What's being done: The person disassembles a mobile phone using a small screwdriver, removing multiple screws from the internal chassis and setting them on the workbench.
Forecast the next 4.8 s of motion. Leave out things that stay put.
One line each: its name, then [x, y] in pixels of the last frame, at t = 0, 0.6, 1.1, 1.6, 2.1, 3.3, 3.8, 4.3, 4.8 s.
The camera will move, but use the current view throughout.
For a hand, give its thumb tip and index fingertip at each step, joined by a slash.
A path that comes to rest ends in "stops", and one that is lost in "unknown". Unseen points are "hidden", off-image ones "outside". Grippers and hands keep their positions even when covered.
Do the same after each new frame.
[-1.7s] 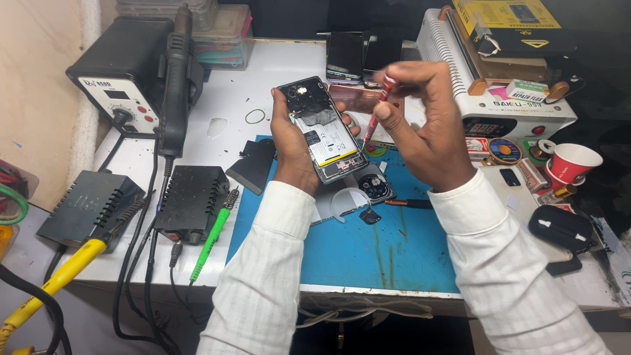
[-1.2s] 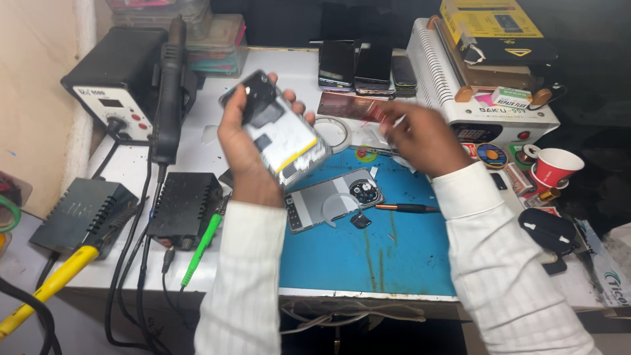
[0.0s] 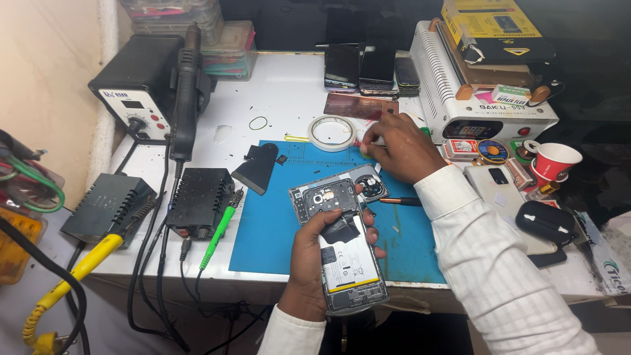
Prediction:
opened smartphone with exposed battery: [344, 246] [349, 258] [338, 257] [335, 249] [336, 245] [343, 207] stops
red precision screwdriver: [371, 145] [379, 122] [297, 135] [290, 122] [360, 171] [391, 100] [376, 112] stops
left hand: [335, 210]/[362, 191] [313, 203]/[368, 194] [295, 204]/[358, 196] [291, 199]/[352, 189] [293, 196]/[355, 208] [302, 157]/[359, 164] [304, 157]/[359, 170] stops
right hand: [365, 149]/[369, 141] [363, 122]/[367, 113] [292, 145]/[292, 138] [291, 131]/[294, 123] [354, 182]/[347, 176] [385, 102]/[426, 80] [365, 116]/[397, 92] [363, 119]/[395, 97] [357, 125]/[397, 100]

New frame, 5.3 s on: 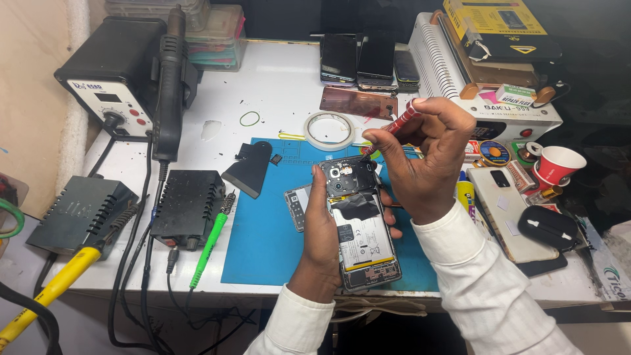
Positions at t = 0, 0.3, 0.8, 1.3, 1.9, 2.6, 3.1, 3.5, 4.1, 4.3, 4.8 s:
opened smartphone with exposed battery: [359, 224] [360, 225] [359, 224] [358, 224] [358, 224] [355, 234] [346, 240] [343, 238] [348, 240] stops
red precision screwdriver: [394, 126] [379, 128] [377, 129] [384, 130] [378, 125] [360, 89] [287, 132] [291, 109] [378, 183] [372, 183] [377, 172]
left hand: [313, 170]/[376, 183] [315, 172]/[376, 186] [312, 170]/[374, 184] [312, 171]/[374, 183] [312, 171]/[373, 184] [309, 181]/[368, 187] [296, 189]/[361, 179] [292, 189]/[356, 178] [300, 188]/[367, 195] [301, 189]/[367, 197] [302, 190]/[372, 196]
right hand: [370, 134]/[421, 106] [371, 132]/[401, 102] [370, 137]/[400, 111] [372, 138]/[410, 108] [374, 131]/[406, 104] [351, 110]/[356, 77] [287, 139]/[282, 131] [288, 124]/[293, 112] [372, 198]/[373, 185] [370, 199]/[368, 188] [374, 185]/[370, 177]

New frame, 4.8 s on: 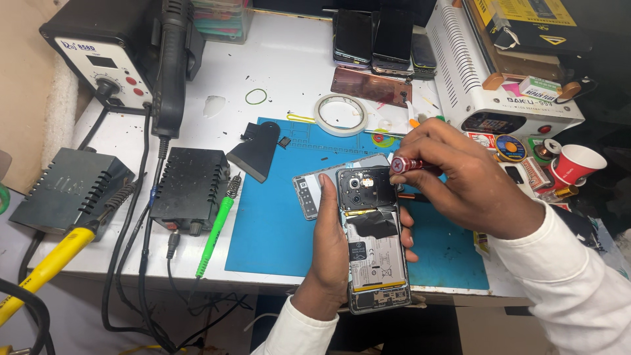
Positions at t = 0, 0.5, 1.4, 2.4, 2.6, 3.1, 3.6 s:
red precision screwdriver: [407, 166] [419, 183] [407, 204] [451, 174] [447, 176] [447, 176] [439, 175]
left hand: [320, 180]/[397, 191] [318, 179]/[398, 190] [315, 177]/[396, 187] [313, 174]/[397, 178] [314, 175]/[399, 180] [314, 177]/[398, 181] [315, 178]/[397, 185]
right hand: [402, 180]/[399, 170] [415, 195]/[412, 186] [416, 204]/[398, 193] [436, 171]/[492, 163] [428, 176]/[492, 160] [423, 178]/[476, 154] [419, 184]/[472, 157]

